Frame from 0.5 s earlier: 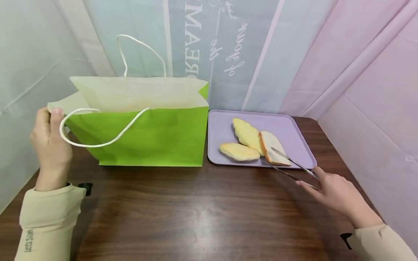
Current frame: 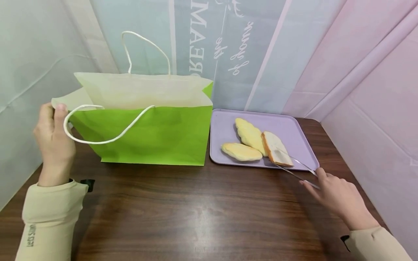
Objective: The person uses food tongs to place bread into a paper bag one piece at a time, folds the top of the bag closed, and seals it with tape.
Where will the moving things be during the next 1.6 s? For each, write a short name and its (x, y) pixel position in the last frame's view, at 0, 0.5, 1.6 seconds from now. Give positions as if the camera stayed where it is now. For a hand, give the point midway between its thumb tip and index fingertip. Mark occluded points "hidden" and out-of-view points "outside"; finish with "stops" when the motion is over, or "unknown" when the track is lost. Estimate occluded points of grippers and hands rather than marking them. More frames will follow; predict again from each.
metal food tongs: (298, 168) (299, 164) (307, 153)
white toast slice with brown crust: (277, 149) (278, 147) (283, 137)
right hand: (318, 184) (319, 180) (330, 169)

